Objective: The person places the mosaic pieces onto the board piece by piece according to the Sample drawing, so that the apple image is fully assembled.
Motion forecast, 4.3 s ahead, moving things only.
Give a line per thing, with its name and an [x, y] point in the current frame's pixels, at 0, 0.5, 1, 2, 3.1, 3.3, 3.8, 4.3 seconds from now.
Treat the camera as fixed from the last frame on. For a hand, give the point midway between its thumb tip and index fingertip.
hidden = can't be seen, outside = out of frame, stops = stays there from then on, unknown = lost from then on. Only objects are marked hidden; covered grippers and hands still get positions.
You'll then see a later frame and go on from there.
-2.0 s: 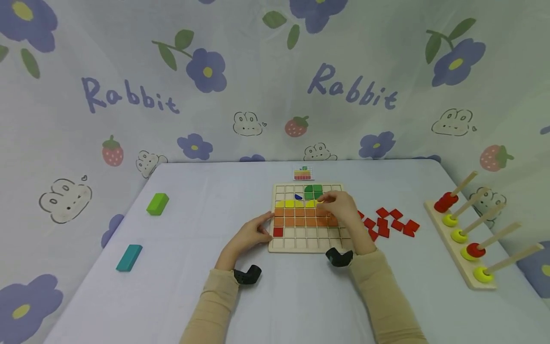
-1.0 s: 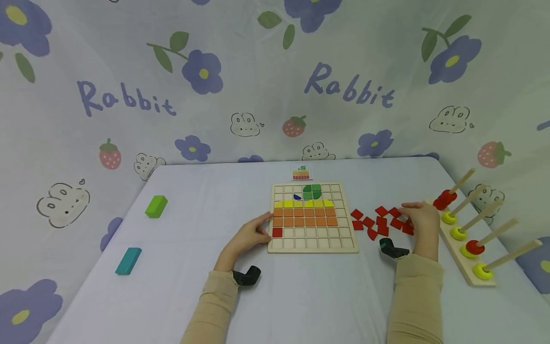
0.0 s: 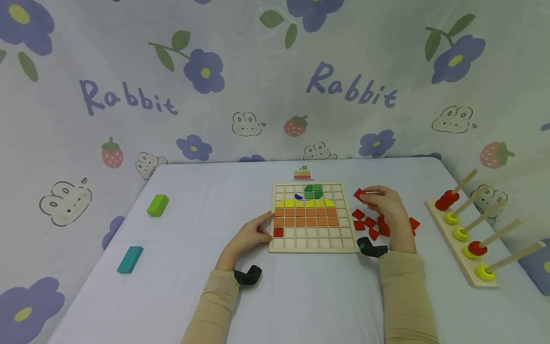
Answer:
red square mosaic tile: [359, 194] [298, 220] [290, 231] stops
red square mosaic tile: [383, 211] [383, 211] [383, 211] hidden [351, 198] [329, 206] [302, 230] [301, 231]
right hand: [359, 194] [296, 219] [286, 231] [367, 204] [349, 197] [327, 205] [299, 229] [300, 229]

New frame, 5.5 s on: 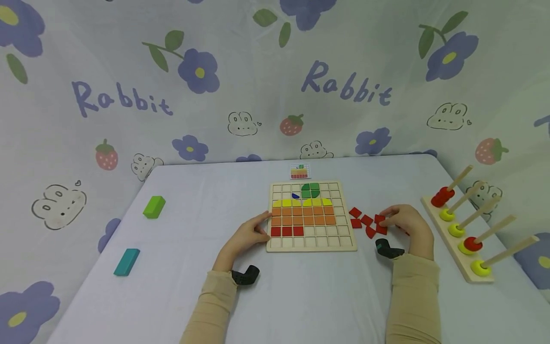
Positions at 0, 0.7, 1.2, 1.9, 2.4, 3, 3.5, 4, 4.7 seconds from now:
red square mosaic tile: [379, 219] [344, 206] [312, 229] stops
red square mosaic tile: [355, 212] [355, 212] [355, 212] [355, 212] [355, 212] [354, 205] [326, 222] [321, 230] [320, 230]
right hand: [378, 222] [343, 204] [308, 227] [321, 218] [355, 211] [352, 205] [322, 219] [318, 229] [341, 214]

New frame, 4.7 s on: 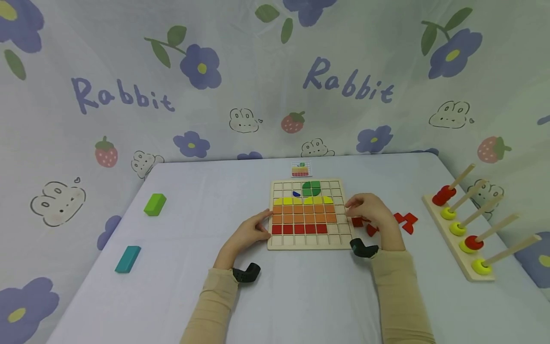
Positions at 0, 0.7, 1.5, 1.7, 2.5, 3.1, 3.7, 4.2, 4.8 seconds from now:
red square mosaic tile: [367, 216] [366, 216] [347, 217] [337, 223] [333, 228] stops
red quarter-circle mosaic tile: [408, 227] [408, 227] [408, 227] [408, 227] [408, 227] [408, 227] [408, 227] [409, 228] [395, 209]
right hand: [342, 212] [365, 218] [345, 215] [336, 220] [333, 226] [377, 210] [415, 211] [410, 231] [389, 210]

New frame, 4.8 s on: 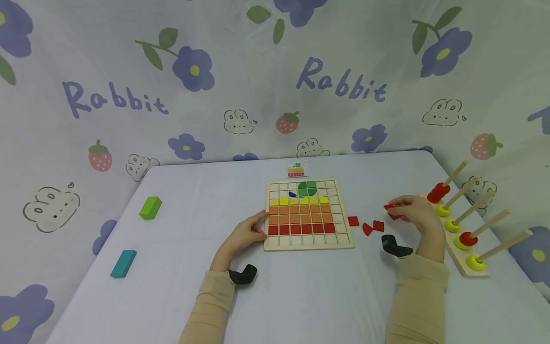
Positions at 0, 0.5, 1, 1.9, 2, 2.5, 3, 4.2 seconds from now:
red quarter-circle mosaic tile: [389, 207] [288, 222] [273, 239] stops
right hand: [385, 208] [284, 221] [265, 239] [264, 238] [265, 239] [265, 246] [267, 243] [395, 199]

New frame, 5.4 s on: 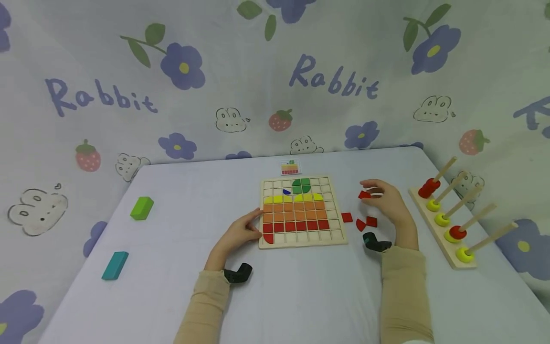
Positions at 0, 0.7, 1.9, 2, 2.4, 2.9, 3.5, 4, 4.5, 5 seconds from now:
red square mosaic tile: [364, 195] [282, 237] stops
red square mosaic tile: [386, 210] [386, 210] [386, 210] [386, 210] [386, 210] [386, 210] [378, 205] [320, 222] [291, 236] [291, 238]
right hand: [358, 192] [271, 240] [275, 243] [282, 236] [344, 210] [386, 209] [376, 203] [315, 223] [288, 237] [288, 239]

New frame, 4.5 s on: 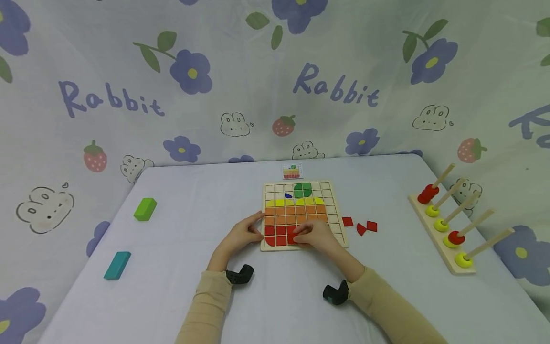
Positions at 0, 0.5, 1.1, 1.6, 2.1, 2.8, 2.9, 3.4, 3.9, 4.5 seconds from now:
red square mosaic tile: [371, 226] [371, 226] [371, 226] [371, 226] [373, 225] [319, 228] [314, 233] [305, 239] stops
right hand: [290, 239] [289, 241] [353, 216] [373, 221] [372, 226] [317, 226] [311, 230] [301, 238] [319, 225] [348, 219]

